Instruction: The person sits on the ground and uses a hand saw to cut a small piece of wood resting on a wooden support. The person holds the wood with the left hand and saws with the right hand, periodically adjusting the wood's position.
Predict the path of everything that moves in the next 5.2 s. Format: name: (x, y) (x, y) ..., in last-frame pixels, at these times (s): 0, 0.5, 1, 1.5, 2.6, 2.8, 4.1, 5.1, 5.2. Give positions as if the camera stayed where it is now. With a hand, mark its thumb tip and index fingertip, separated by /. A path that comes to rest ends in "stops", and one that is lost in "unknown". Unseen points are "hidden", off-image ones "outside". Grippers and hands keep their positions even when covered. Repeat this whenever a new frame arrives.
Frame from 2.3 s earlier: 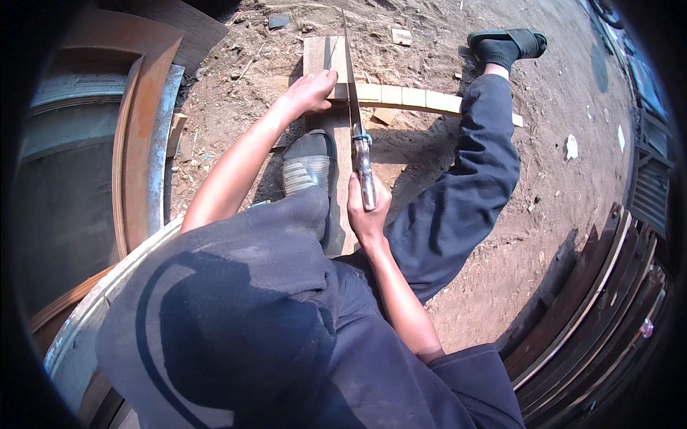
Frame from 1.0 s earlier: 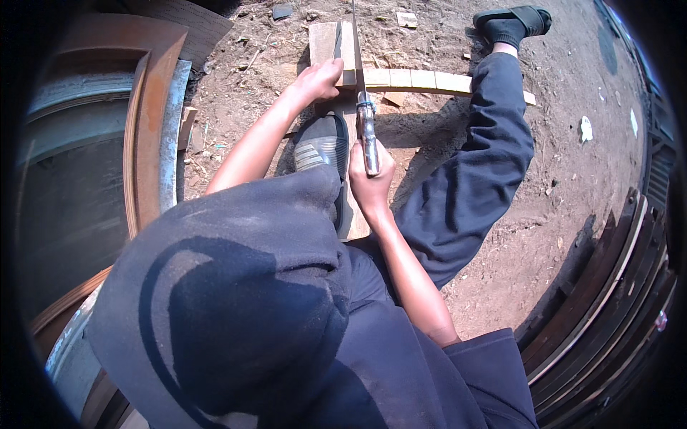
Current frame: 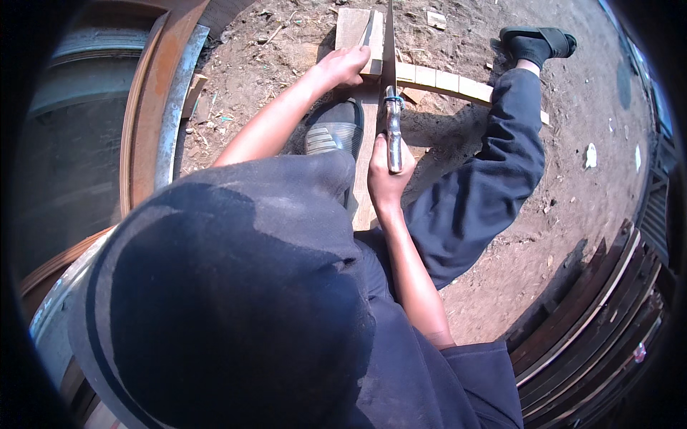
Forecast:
hand saw: (391, 88) (384, 117) (389, 88) (386, 86) (382, 77) (379, 98) (385, 91) (387, 95) (395, 83)
right hand: (380, 143)/(377, 149) (377, 171)/(373, 175) (379, 140)/(377, 148) (372, 137)/(369, 141) (367, 130)/(368, 142) (369, 154)/(368, 159) (371, 151)/(370, 158) (381, 147)/(378, 158) (389, 137)/(387, 152)

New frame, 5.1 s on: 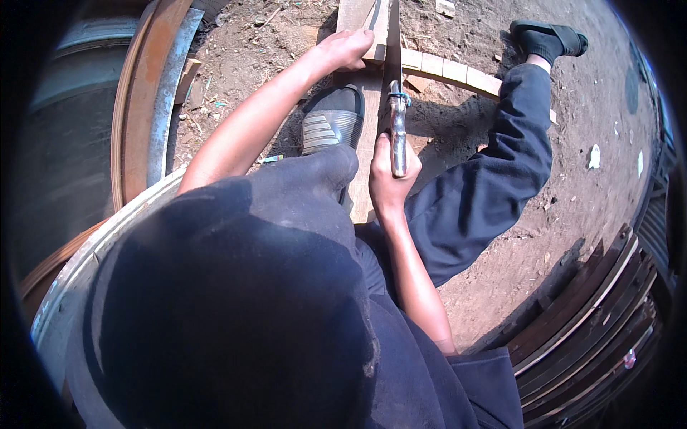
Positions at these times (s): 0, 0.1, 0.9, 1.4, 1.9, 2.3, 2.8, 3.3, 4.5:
hand saw: (395, 84) (404, 71) (396, 93) (395, 121) (391, 88) (395, 79) (394, 71) (393, 116) (400, 116)
right hand: (385, 138)/(381, 150) (394, 128)/(391, 144) (386, 151)/(384, 164) (386, 176)/(381, 186) (377, 141)/(377, 160) (378, 135)/(375, 145) (379, 123)/(377, 137) (380, 176)/(378, 177) (389, 178)/(386, 182)

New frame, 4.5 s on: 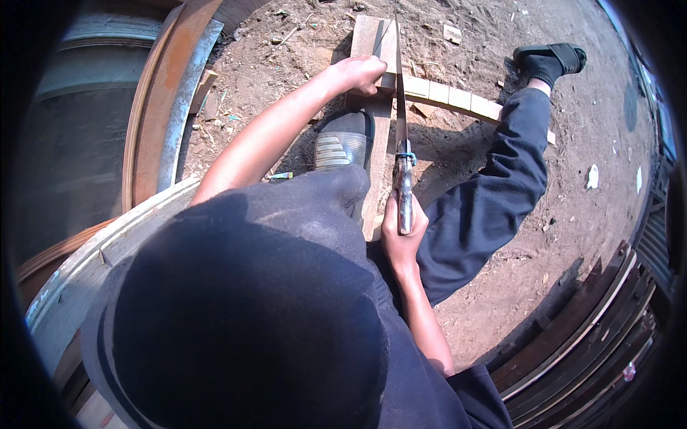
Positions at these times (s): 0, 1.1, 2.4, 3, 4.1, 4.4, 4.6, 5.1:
hand saw: (403, 137) (394, 100) (400, 134) (392, 125) (396, 91) (406, 85) (396, 122) (396, 116)
left hand: (368, 85)/(370, 73) (358, 86)/(360, 71) (380, 61)/(374, 62) (368, 57)/(377, 55) (370, 57)/(370, 40) stops
right hand: (392, 195)/(390, 199) (386, 156)/(384, 169) (390, 185)/(387, 196) (383, 176)/(380, 181) (380, 147)/(378, 156) (394, 138)/(391, 151) (387, 170)/(383, 177) (388, 166)/(385, 177)

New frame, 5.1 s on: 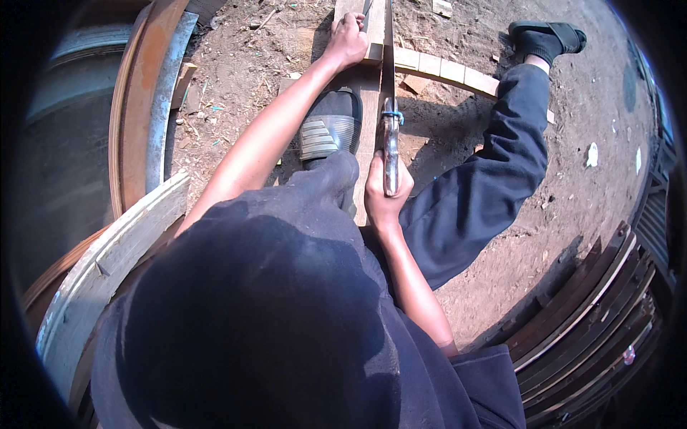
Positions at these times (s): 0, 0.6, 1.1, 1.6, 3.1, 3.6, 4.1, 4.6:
hand saw: (389, 99) (392, 68) (387, 110) (390, 101) (386, 109) (387, 96) (400, 64) (390, 77)
left hand: (363, 33)/(363, 17) (356, 35)/(357, 19) (360, 35)/(358, 20) (363, 35)/(364, 20) (356, 37)/(354, 25) (359, 34)/(359, 23) (361, 39)/(350, 16) (361, 40)/(348, 21)
right hand: (382, 152)/(379, 163) (379, 124)/(377, 138) (380, 158)/(376, 159) (381, 158)/(377, 164) (373, 161)/(371, 164) (376, 153)/(374, 158) (383, 119)/(380, 131) (377, 134)/(376, 146)

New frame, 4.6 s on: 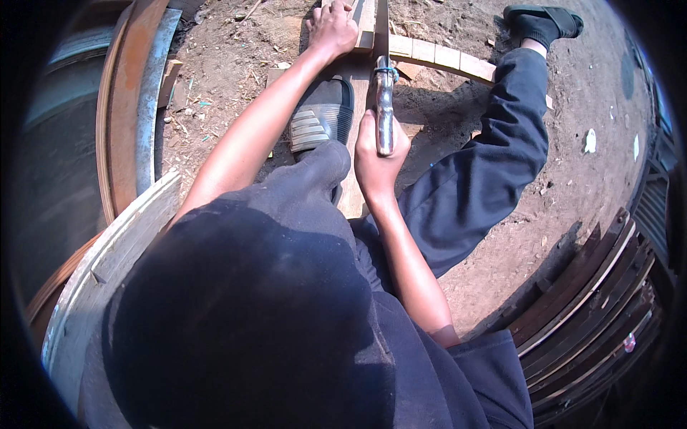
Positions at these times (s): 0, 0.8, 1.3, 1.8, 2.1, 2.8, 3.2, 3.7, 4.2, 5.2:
hand saw: (383, 62) (377, 65) (385, 113) (380, 85) (381, 106) (385, 61) (387, 56) (382, 106) (386, 104) (392, 44)
left hand: (352, 25)/(337, 6) (346, 23)/(333, 1) (349, 21)/(343, 5) (339, 21)/(314, 17) (337, 22)/(321, 18) (340, 23)/(317, 17) stops
right hand: (371, 123)/(370, 134) (365, 125)/(362, 134) (374, 160)/(371, 166) (370, 143)/(368, 154) (367, 156)/(366, 162) (368, 122)/(367, 135) (370, 116)/(370, 130) (369, 159)/(368, 163) (373, 162)/(373, 161) (381, 104)/(382, 126)

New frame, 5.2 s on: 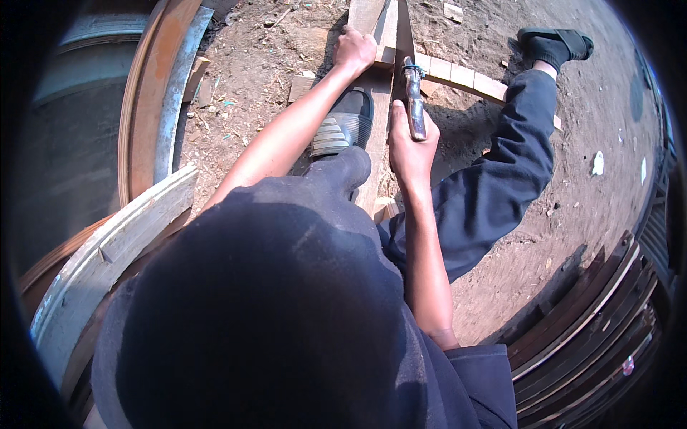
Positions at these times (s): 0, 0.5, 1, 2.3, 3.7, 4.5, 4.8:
hand saw: (409, 62) (401, 85) (399, 122) (397, 100) (544, 58) (567, 224) (531, 221)
curved wooden strip with cut marks: (460, 76) (459, 76) (460, 77) (455, 74) (448, 84) (431, 90) (525, 117)
left hand: (365, 37)/(343, 32) (363, 36)/(341, 32) (365, 37)/(343, 32) (363, 37)/(340, 30) (372, 80)/(388, 49) (410, 99)/(412, 66) (407, 94)/(406, 67)
right hand: (397, 117)/(397, 138) (387, 139)/(385, 153) (385, 166)/(384, 176) (387, 148)/(385, 164) (547, 105)/(532, 114) (548, 243)/(542, 245) (513, 239)/(507, 240)

